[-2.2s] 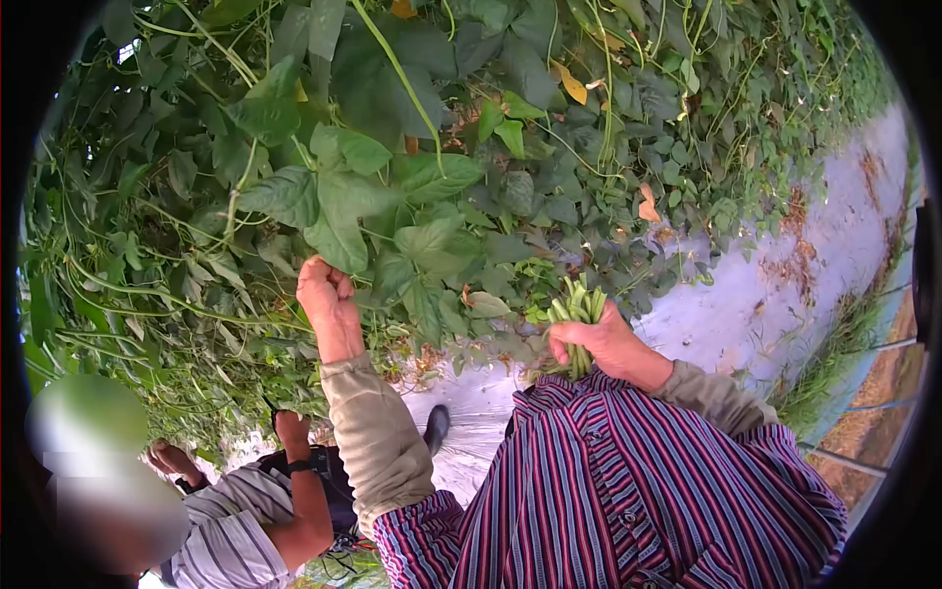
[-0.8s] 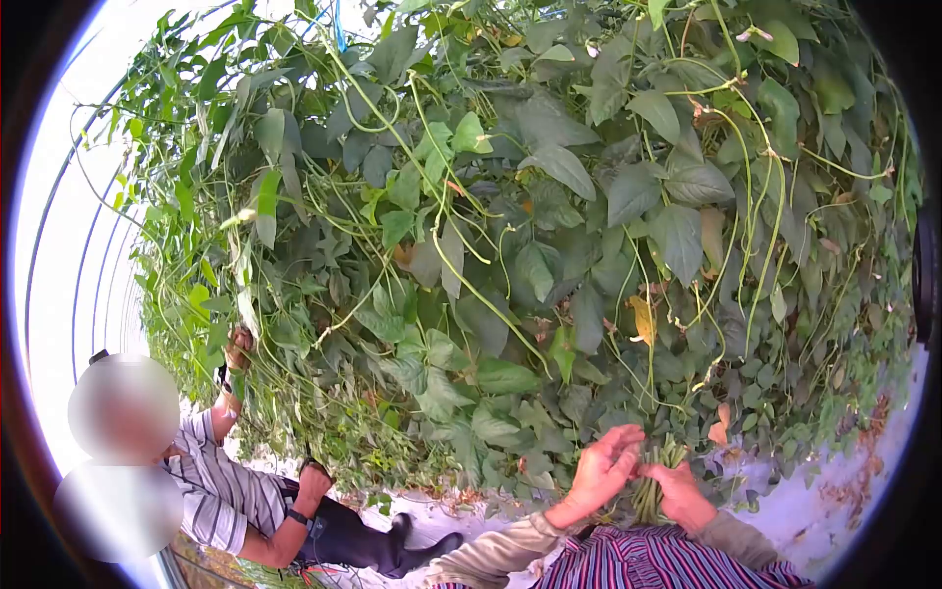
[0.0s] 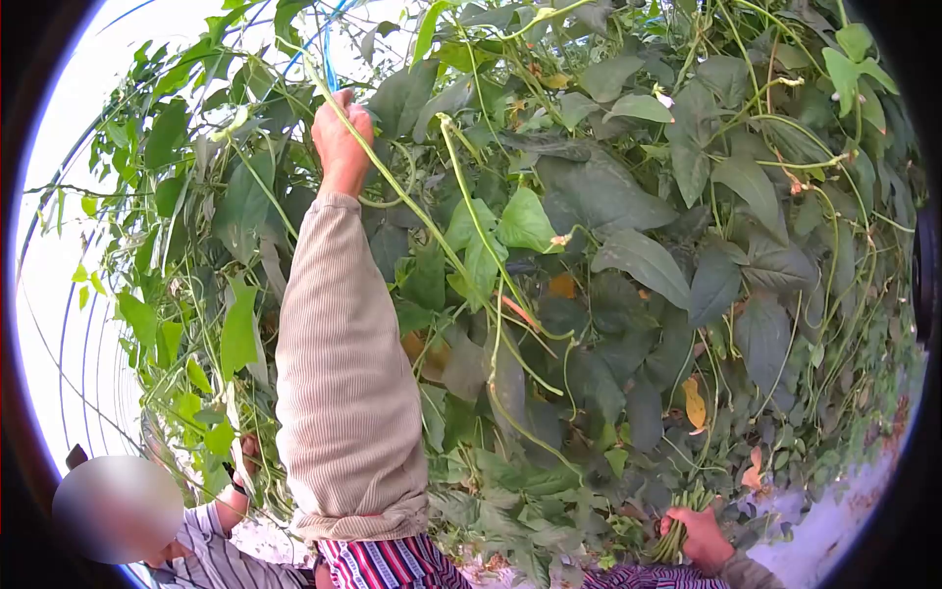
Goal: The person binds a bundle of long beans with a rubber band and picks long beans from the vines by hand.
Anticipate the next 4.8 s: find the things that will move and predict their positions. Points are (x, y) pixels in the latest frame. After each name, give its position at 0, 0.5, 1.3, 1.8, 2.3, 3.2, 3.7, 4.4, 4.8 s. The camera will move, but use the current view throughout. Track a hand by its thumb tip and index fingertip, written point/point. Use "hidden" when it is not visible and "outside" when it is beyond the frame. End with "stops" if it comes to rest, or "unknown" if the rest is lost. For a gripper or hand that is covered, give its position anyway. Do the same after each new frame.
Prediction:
bundle of long beans: (683, 518) (669, 507) (657, 513) (684, 531) (772, 519) (714, 502) (755, 511) (792, 551) (739, 577)
curled long bean pod: (383, 205) (401, 203) (391, 228) (471, 270) hidden hidden hidden hidden hidden
left hand: (351, 102)/(345, 93) (331, 110)/(335, 121) (317, 139)/(319, 133) (602, 418)/(610, 375) (755, 520)/(755, 505) (370, 330)/(363, 318) (385, 365)/(378, 336) (658, 480)/(659, 464) (665, 456)/(665, 446)
right hand: (671, 513)/(672, 513) (661, 501)/(661, 504) (649, 506)/(647, 510) (670, 535)/(672, 531) (752, 535)/(753, 519) (701, 512)/(702, 505) (743, 518)/(740, 510) (777, 562)/(777, 559) (723, 584)/(726, 583)

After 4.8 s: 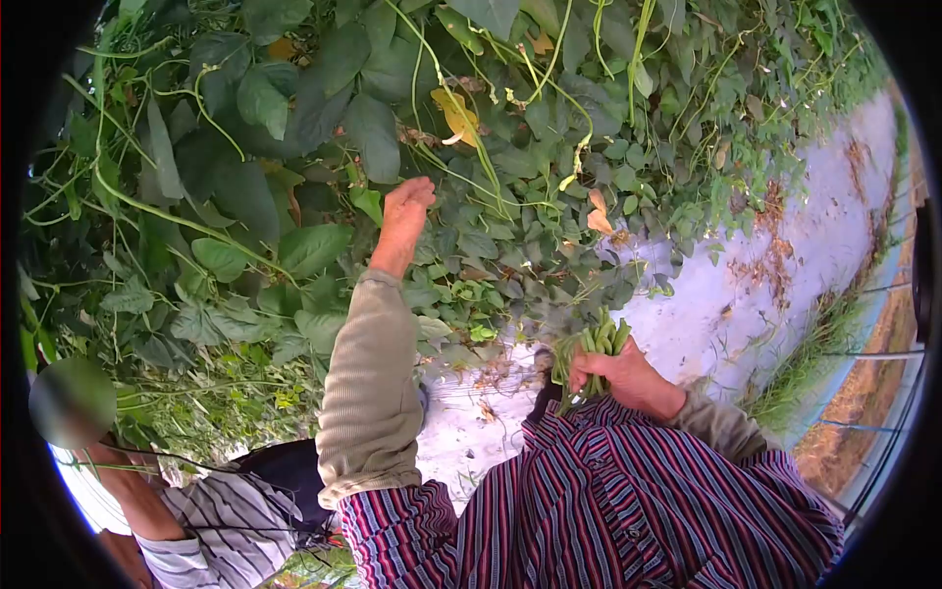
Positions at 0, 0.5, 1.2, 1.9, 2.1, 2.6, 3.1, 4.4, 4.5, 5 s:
bundle of long beans: (596, 348) (648, 367) (744, 352) (793, 336) (805, 330) (802, 320) (785, 271) (760, 236) (761, 234) (780, 233)
thin long bean pod: (492, 180) (498, 194) (547, 242) hidden hidden hidden hidden hidden hidden hidden
left hand: (434, 192)/(436, 181) (435, 176)/(448, 160) (496, 239)/(500, 222) (789, 324)/(788, 310) (803, 320)/(804, 308) (798, 315)/(799, 301) (723, 192)/(721, 189) (583, 128)/(586, 127) (589, 127)/(590, 128) (710, 110)/(712, 110)
right hand: (575, 359)/(580, 357) (629, 371)/(634, 369) (727, 364)/(730, 364) (779, 348)/(775, 339) (792, 342)/(791, 335) (790, 332)/(787, 328) (775, 278)/(777, 280) (752, 238)/(752, 238) (753, 236)/(754, 236) (769, 236)/(771, 241)

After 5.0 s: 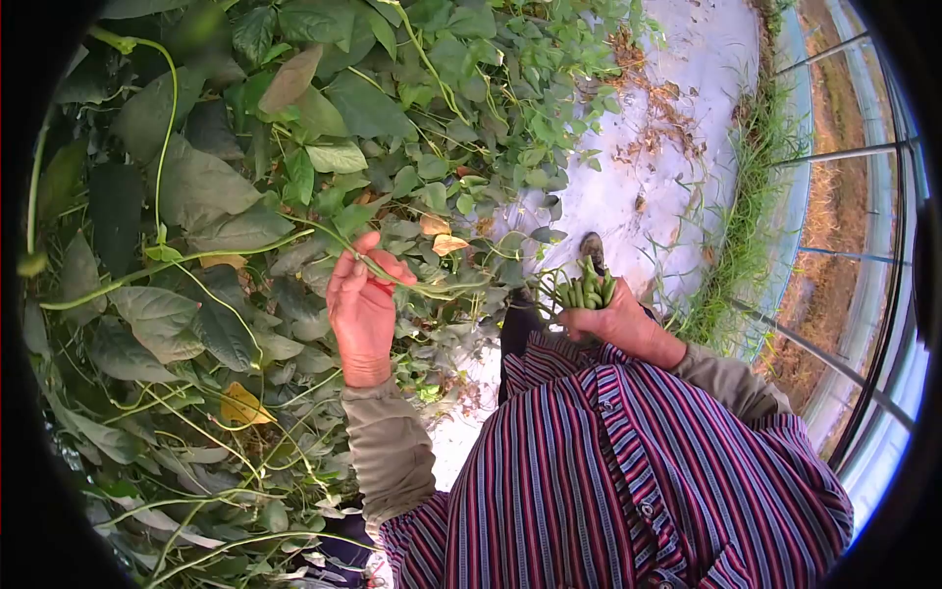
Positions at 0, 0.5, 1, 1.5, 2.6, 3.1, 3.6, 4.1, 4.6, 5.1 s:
bundle of long beans: (584, 293) (672, 277) (681, 302) (653, 328) (543, 396) (583, 339) (564, 343) (537, 363) (549, 336) (562, 325)
pair of long bean pods: (412, 287) (465, 339) (472, 365) (625, 355) hidden hidden hidden hidden hidden hidden
left hand: (360, 266)/(373, 233) (376, 342)/(376, 315) (386, 345)/(381, 341) (602, 337)/(601, 317) (505, 583)/outside (583, 588)/outside (503, 441)/(494, 426) (491, 382)/(492, 378) (449, 357)/(445, 357) (448, 345)/(450, 342)
right hand: (563, 317)/(570, 320) (654, 300)/(657, 302) (667, 320)/(671, 322) (637, 342)/(637, 341) (542, 409)/(539, 403) (587, 355)/(575, 345) (572, 359)/(568, 353) (543, 374)/(545, 371) (553, 348)/(558, 347) (573, 343)/(567, 342)

